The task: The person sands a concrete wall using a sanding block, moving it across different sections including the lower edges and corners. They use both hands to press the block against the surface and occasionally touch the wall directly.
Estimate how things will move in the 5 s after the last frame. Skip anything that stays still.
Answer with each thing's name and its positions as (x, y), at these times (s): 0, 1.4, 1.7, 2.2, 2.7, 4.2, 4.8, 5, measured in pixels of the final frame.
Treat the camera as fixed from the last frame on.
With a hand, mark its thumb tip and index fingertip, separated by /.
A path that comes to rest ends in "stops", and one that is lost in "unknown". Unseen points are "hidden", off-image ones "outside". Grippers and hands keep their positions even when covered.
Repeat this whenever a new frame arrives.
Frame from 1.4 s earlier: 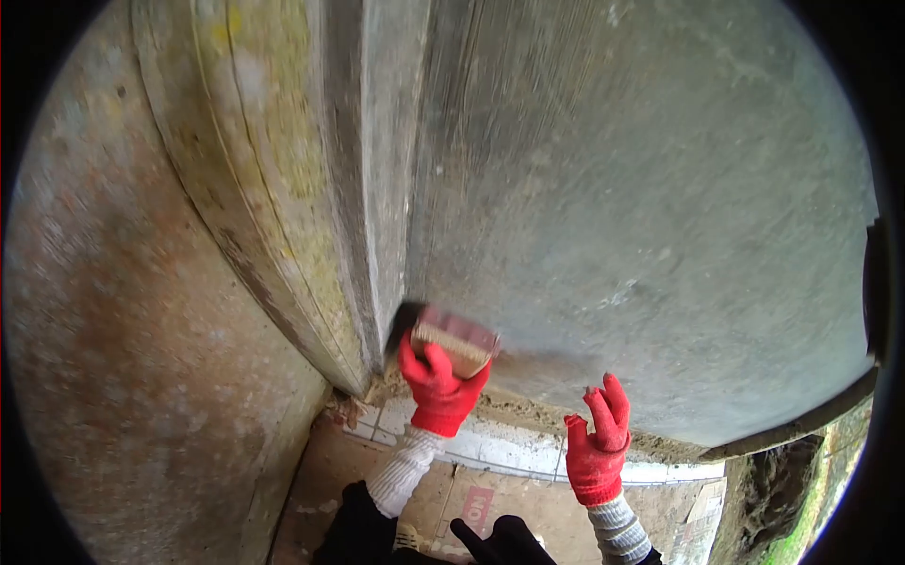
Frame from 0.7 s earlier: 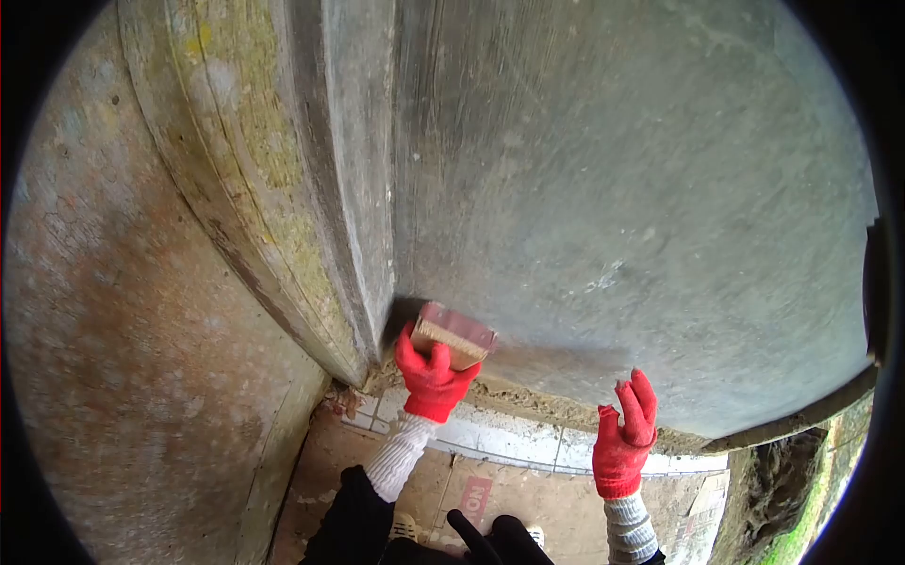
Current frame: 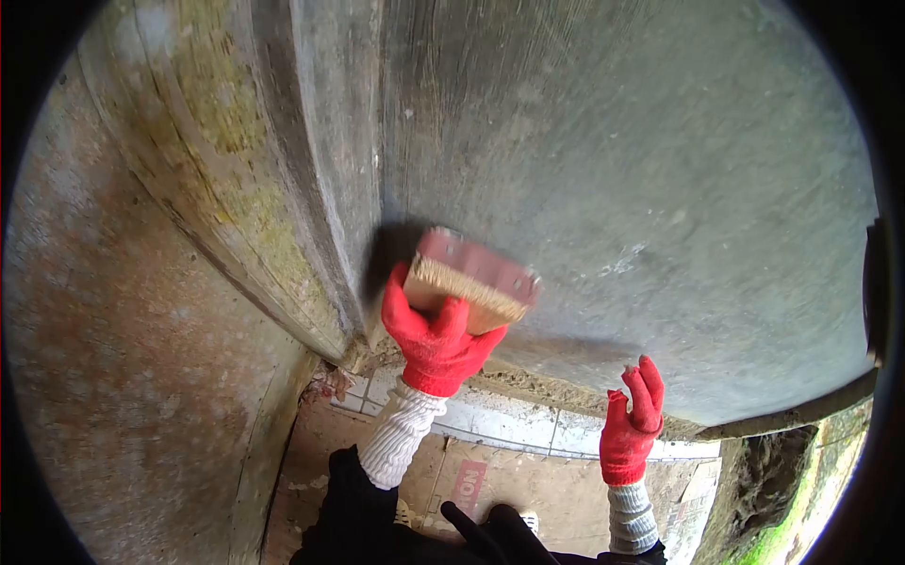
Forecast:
wooden sanding block: (471, 281) (522, 333) (604, 376) (624, 352) (595, 361) (489, 327) (479, 291) (569, 119)
left hand: (494, 308)/(413, 272) (494, 347)/(444, 327) (440, 363)/(423, 337) (456, 378)/(442, 345) (461, 389)/(448, 355) (525, 354)/(446, 310) (527, 317)/(416, 262) (586, 208)/(545, 64)
right hand: (618, 396)/(626, 369) (510, 371)/(498, 348) (579, 381)/(593, 371) (601, 368)/(638, 359) (568, 377)/(610, 367) (520, 377)/(520, 356) (519, 397)/(520, 386) (527, 410)/(529, 398)

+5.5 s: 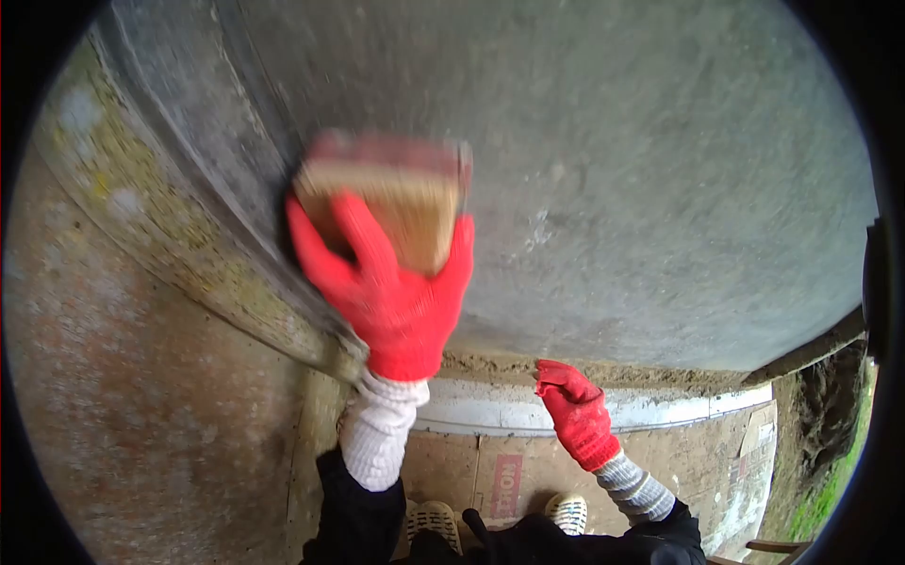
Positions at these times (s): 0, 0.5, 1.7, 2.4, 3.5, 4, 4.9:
wooden sanding block: (385, 198) (393, 190) (421, 291) (635, 315) (789, 356) (781, 361) (809, 340)
left hand: (459, 234)/(348, 194) (466, 224)/(372, 173) (470, 303)/(392, 284) (617, 381)/(606, 325) (616, 351)/(583, 320) (591, 334)/(560, 306) (597, 350)/(562, 318)
right hand: (545, 387)/(540, 378) (553, 380)/(548, 370) (545, 388)/(548, 366) (630, 329)/(684, 326) (769, 348)/(804, 358) (765, 352)/(797, 362) (788, 337)/(820, 346)

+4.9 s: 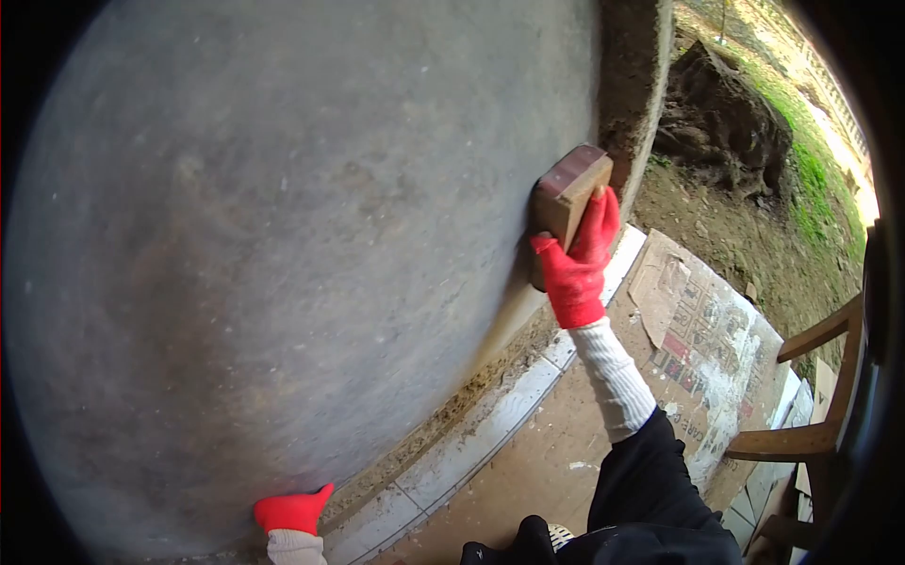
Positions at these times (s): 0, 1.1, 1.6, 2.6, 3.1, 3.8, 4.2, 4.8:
wooden sanding block: (570, 201) (553, 274) (557, 258) (534, 275) (561, 266) (567, 238) (553, 259) (558, 236)
left hand: (328, 486)/(297, 477) (285, 516)/(244, 515) (275, 487)/(259, 499) stops
right hand: (529, 239)/(598, 184) (525, 275)/(589, 237) (534, 261)/(595, 221) (499, 307)/(563, 260) (542, 267)/(593, 229) (542, 255)/(598, 214) (526, 277)/(582, 235) (528, 260)/(588, 214)

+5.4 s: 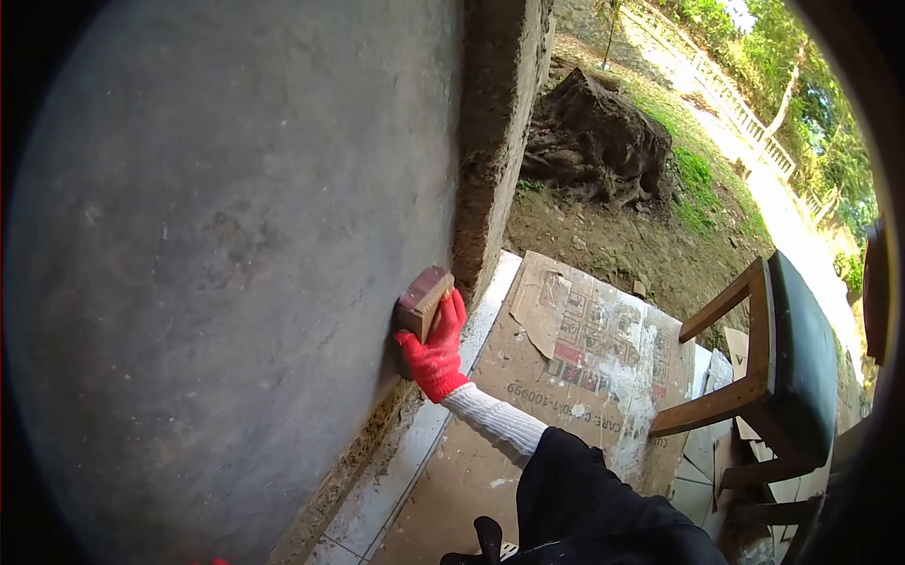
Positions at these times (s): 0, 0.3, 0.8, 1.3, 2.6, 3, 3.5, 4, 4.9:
wooden sanding block: (423, 307) (396, 298) (396, 347) (363, 350) (425, 256) (440, 266) (441, 285) (435, 265) (416, 266)
right hand: (390, 331)/(446, 284) (370, 343)/(428, 286) (361, 382)/(413, 331) (330, 402)/(379, 340) (393, 302)/(453, 240) (410, 297)/(467, 246) (417, 295)/(469, 248) (409, 280)/(466, 230) (388, 312)/(444, 248)

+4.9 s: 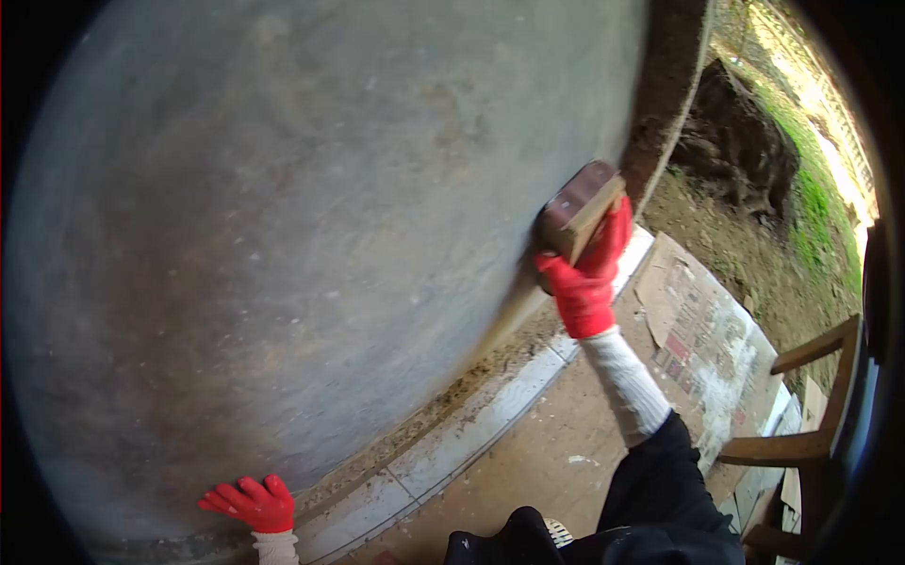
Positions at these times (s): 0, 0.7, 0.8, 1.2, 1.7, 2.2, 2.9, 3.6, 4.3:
wooden sanding block: (580, 215) (553, 248) (547, 270) (523, 289) (509, 314) (455, 353) (403, 414) (327, 463) (261, 471)
left hand: (263, 469)/(246, 482) (263, 471)/(241, 480) (262, 471)/(236, 473) (269, 476)/(239, 478) (274, 474)/(248, 472) (311, 558)/(295, 546) (249, 557)/(224, 540) (259, 554)/(234, 539) (281, 557)/(256, 543)
right hand: (538, 256)/(613, 204) (508, 293)/(590, 238) (505, 303)/(581, 257) (476, 325)/(563, 277) (466, 336)/(544, 297) (418, 359)/(499, 327) (375, 419)/(436, 391) (316, 471)/(323, 473) (278, 478)/(252, 504)

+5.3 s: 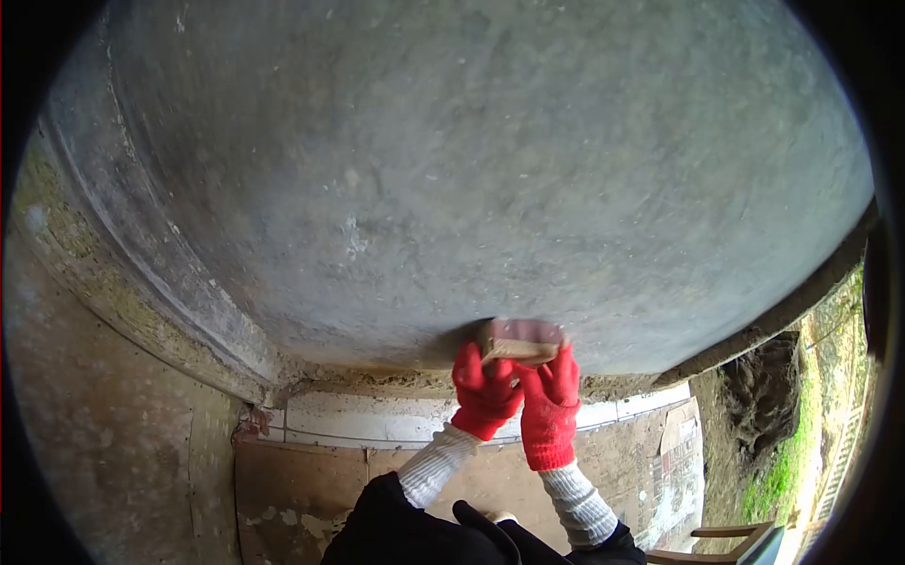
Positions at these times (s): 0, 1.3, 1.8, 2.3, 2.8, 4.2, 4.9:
wooden sanding block: (522, 343) (450, 334) (386, 310) (360, 342) (308, 313) (254, 294) (282, 308)
left hand: (523, 363)/(506, 352) (458, 353)/(434, 346) (417, 329)/(371, 325) (382, 350)/(351, 344) (342, 324)/(299, 317) (309, 306)/(258, 296) (317, 309)/(270, 305)
right hand: (523, 373)/(559, 336) (557, 373)/(552, 355) (530, 373)/(524, 357) (517, 375)/(512, 357) (495, 382)/(493, 364) (505, 356)/(518, 321) (505, 349)/(539, 310)

